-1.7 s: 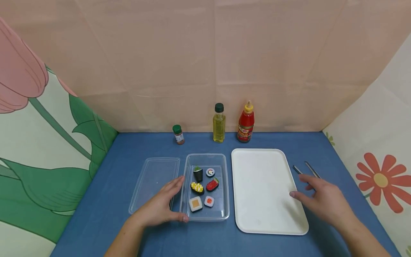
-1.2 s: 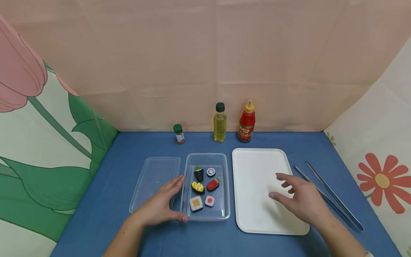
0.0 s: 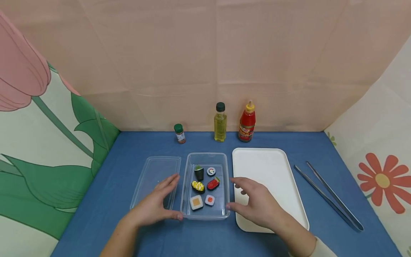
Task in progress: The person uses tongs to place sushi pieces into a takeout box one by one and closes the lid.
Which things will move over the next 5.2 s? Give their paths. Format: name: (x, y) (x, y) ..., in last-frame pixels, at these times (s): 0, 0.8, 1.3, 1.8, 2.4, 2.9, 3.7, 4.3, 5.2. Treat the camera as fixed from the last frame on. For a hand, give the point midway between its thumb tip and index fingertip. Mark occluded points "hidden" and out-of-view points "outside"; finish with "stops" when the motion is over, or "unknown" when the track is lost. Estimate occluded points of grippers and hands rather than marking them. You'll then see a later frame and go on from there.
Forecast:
clear plastic lid: (157, 183) (157, 183) (157, 183) (157, 183) (157, 183) (156, 184) (152, 179) (153, 169) (161, 170)
right hand: (224, 193) (191, 200) (164, 209) (149, 214) (149, 214) (150, 213) (153, 200) (167, 186) (192, 174)

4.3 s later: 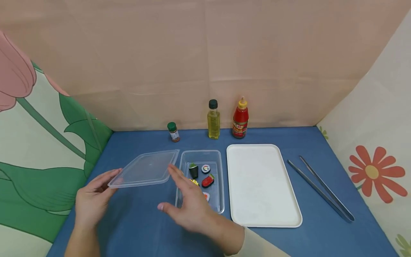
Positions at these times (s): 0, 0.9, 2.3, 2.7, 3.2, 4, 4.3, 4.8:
clear plastic lid: (146, 168) (154, 169) (196, 168) (198, 174) (200, 179) stops
left hand: (117, 176) (126, 169) (169, 161) (174, 165) (177, 170) (178, 178) (179, 184) (179, 186)
right hand: (160, 185) (185, 173) (217, 164) (217, 170) (217, 173) (216, 179) (215, 184) (214, 187)

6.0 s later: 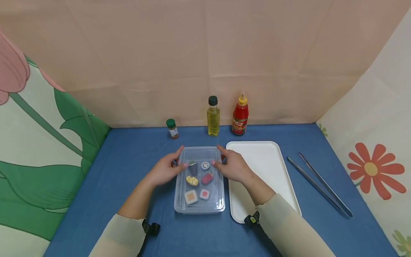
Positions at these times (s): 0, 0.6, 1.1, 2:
left hand: (183, 155) (183, 155) (182, 161) (179, 181)
right hand: (212, 154) (211, 154) (212, 160) (213, 174)

